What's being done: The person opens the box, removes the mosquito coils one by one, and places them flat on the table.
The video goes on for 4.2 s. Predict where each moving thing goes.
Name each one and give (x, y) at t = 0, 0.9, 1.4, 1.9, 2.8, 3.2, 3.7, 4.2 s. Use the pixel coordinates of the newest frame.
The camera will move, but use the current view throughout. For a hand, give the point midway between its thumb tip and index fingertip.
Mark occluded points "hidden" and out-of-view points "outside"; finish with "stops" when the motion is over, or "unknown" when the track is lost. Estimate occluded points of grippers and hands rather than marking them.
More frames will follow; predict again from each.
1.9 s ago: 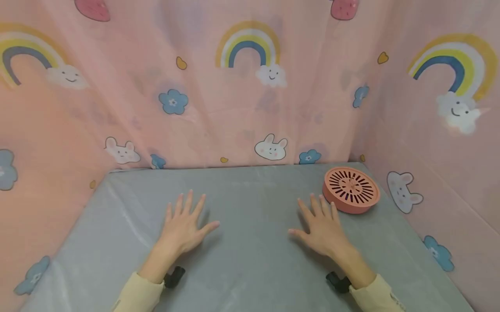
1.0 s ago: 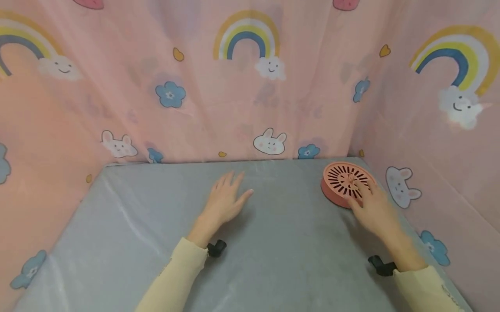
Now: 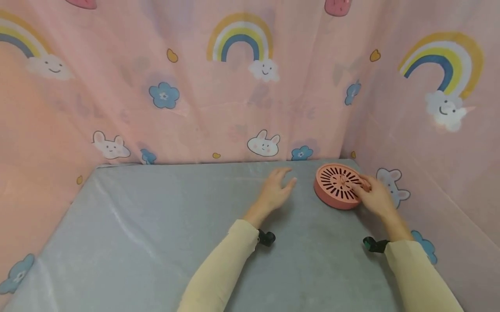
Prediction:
round pink box base: (338, 191) (335, 192) (330, 195) (317, 193) (276, 187) (258, 189) (242, 195) (236, 202)
slotted pink lid: (340, 182) (336, 184) (331, 186) (317, 185) (276, 178) (258, 179) (242, 187) (236, 195)
left hand: (300, 173) (315, 182) (317, 183) (302, 181) (263, 175) (245, 178) (229, 186) (223, 193)
right hand: (362, 178) (360, 182) (354, 185) (341, 183) (302, 176) (284, 177) (268, 186) (261, 194)

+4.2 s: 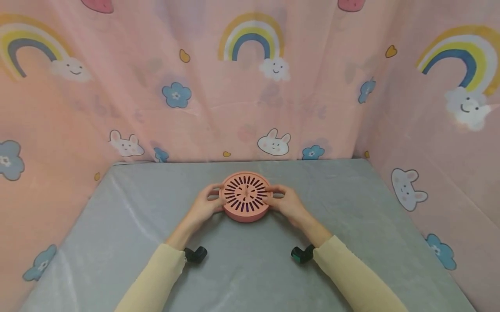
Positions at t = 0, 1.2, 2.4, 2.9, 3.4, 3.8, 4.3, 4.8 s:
slotted pink lid: (246, 193) (245, 194) (252, 187) (271, 173) (281, 167) (283, 175) stops
right hand: (271, 193) (256, 183) (258, 177) (277, 163) (288, 157) (290, 166) stops

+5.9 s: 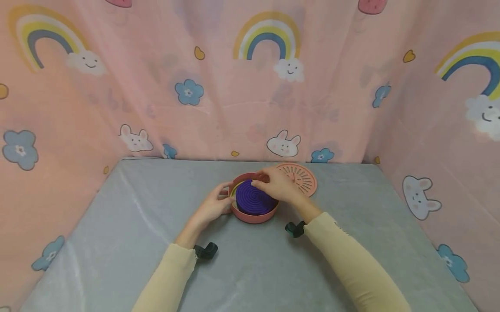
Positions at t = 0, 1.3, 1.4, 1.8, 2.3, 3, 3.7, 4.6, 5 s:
purple mosquito coil: (256, 196) (257, 195) (258, 195) (258, 194) (258, 191) (292, 183) (328, 186) (338, 193) (337, 194)
right hand: (260, 179) (257, 182) (259, 181) (265, 180) (271, 175) (307, 168) (344, 173) (355, 184) (357, 183)

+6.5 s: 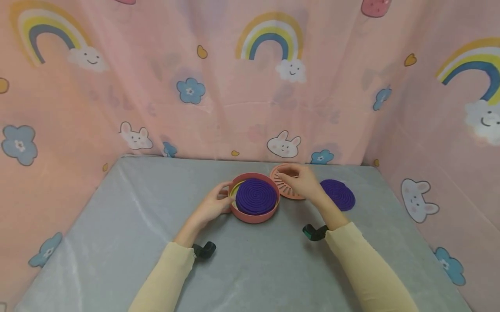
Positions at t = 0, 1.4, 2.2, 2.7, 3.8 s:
purple mosquito coil: (257, 196) (256, 197) (256, 196) (257, 196) (285, 189)
right hand: (284, 172) (252, 182) (258, 181) (265, 182) (302, 175)

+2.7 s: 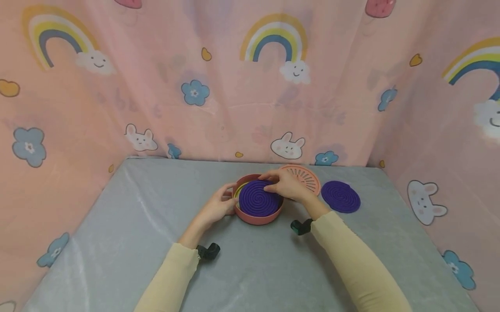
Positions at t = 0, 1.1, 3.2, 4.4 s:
purple mosquito coil: (261, 198) (290, 191) (384, 220) (381, 221)
right hand: (269, 183) (306, 177) (398, 214) (384, 202)

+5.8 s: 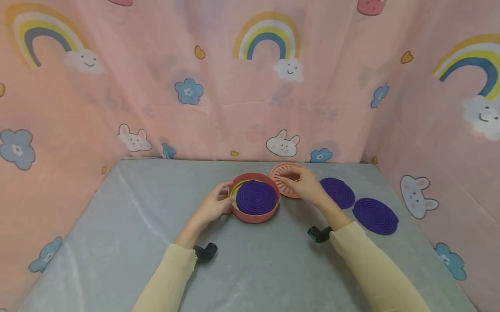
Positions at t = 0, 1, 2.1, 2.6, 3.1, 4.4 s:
purple mosquito coil: (256, 197) (256, 197) (256, 197) (257, 196) (257, 196) (303, 197)
right hand: (287, 176) (253, 181) (255, 186) (258, 181) (266, 182) (319, 185)

